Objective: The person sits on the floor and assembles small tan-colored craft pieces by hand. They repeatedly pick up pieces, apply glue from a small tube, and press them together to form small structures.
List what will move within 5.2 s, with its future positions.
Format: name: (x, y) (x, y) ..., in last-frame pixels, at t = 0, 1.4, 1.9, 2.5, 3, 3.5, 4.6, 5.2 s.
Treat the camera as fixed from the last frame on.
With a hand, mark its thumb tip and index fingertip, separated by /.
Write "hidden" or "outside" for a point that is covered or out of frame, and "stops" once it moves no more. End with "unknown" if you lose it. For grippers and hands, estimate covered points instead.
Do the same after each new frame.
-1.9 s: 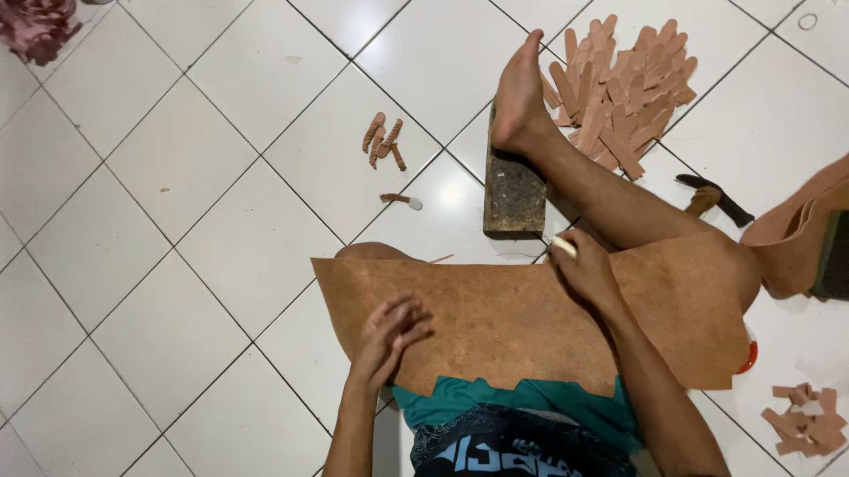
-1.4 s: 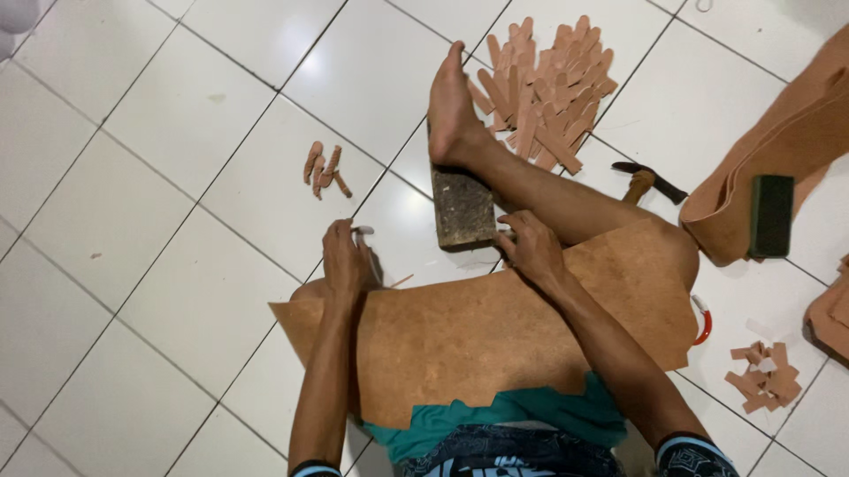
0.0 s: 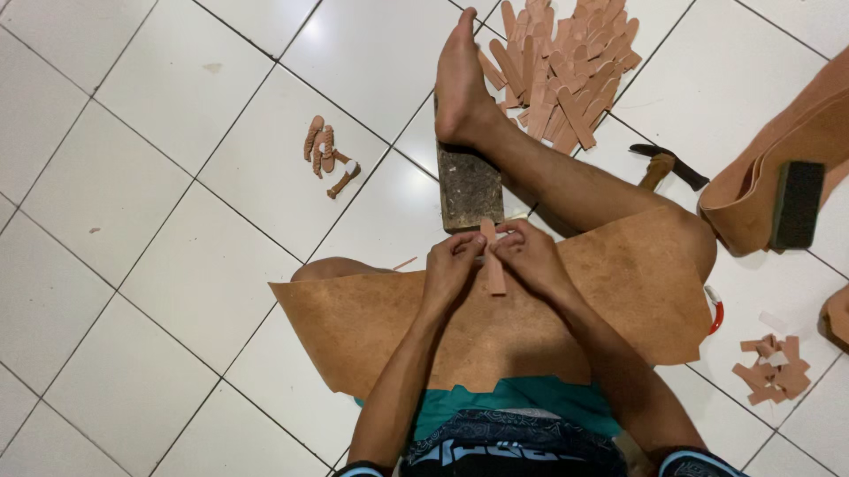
tan slit leather strip with rounded end: (492, 256) (478, 248) (478, 248) (473, 247) (471, 244) (470, 243) (473, 229) (478, 241)
left hand: (479, 238)/(476, 235) (472, 221)/(471, 232) (474, 232)/(469, 237) stops
right hand: (494, 246)/(500, 229) (479, 215)/(488, 235) (485, 231)/(485, 236) (483, 236)/(482, 239) (495, 225)/(494, 226) (480, 236)/(482, 234) stops

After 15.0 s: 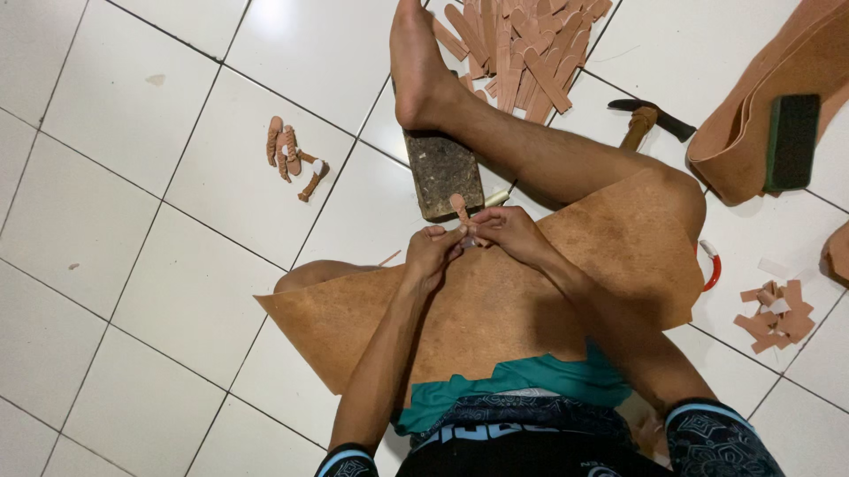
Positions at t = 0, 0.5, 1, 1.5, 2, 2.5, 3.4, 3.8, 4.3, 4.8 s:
left hand: (460, 227)/(458, 228) (464, 229)/(462, 229) (463, 233)/(462, 230) (463, 229)/(467, 231) (459, 226)/(460, 227) (466, 225)/(470, 231) (470, 270)/(470, 244) (465, 231)/(469, 231) (467, 225)/(472, 225) (469, 223)/(466, 222)
right hand: (470, 228)/(468, 227) (471, 227)/(470, 223) (472, 225)/(469, 234) (469, 225)/(465, 225) (469, 229)/(471, 227) (471, 227)/(475, 225) (473, 226)/(473, 228) (473, 227)/(472, 227) (475, 223)/(474, 223) (477, 216)/(482, 214)

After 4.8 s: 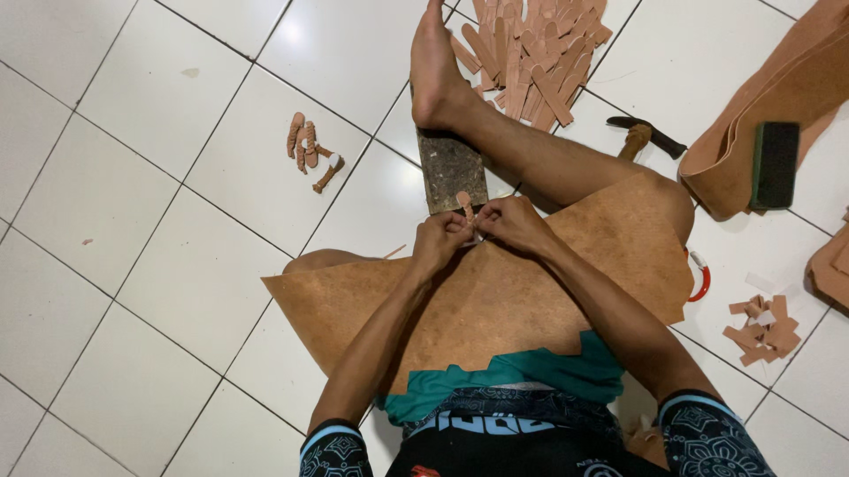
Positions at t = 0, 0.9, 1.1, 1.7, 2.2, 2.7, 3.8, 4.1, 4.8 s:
right hand: (480, 223)/(484, 222) (477, 223)/(477, 223) (475, 224)/(476, 223) (473, 230)/(480, 226) (473, 233)/(473, 231) (478, 232)/(482, 231) (478, 234)/(475, 240) (478, 230)/(477, 230) (478, 234)/(479, 232)

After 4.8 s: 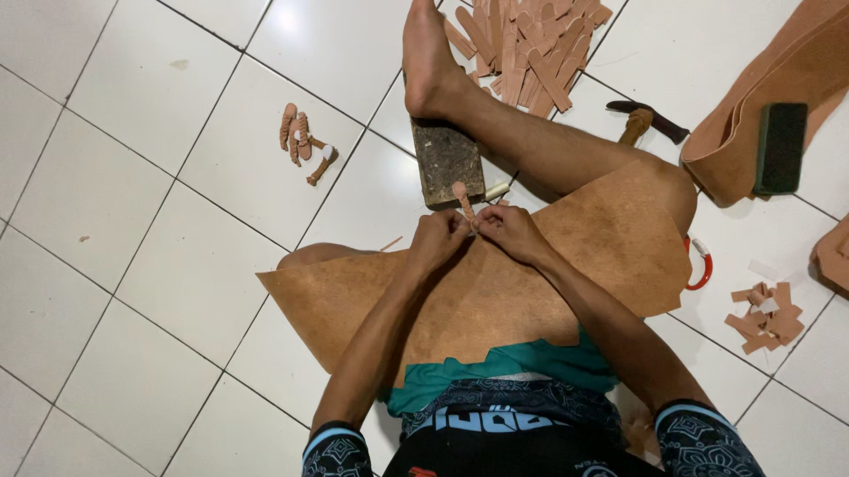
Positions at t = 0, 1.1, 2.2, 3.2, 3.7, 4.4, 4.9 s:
tan slit leather strip with rounded end: (466, 207) (464, 206) (466, 205) (464, 207) (460, 209) (449, 179) (451, 208)
left hand: (467, 221)/(461, 224) (468, 228)/(464, 217) (470, 225)/(475, 222) (469, 227)/(471, 229) (460, 223)/(464, 231) (452, 199)/(457, 197) (465, 224)/(475, 234)
right hand: (477, 224)/(478, 222) (474, 225)/(474, 231) (472, 230)/(479, 228) (476, 224)/(471, 230) (459, 185)/(464, 187) (458, 170)/(456, 163) (479, 226)/(469, 220)

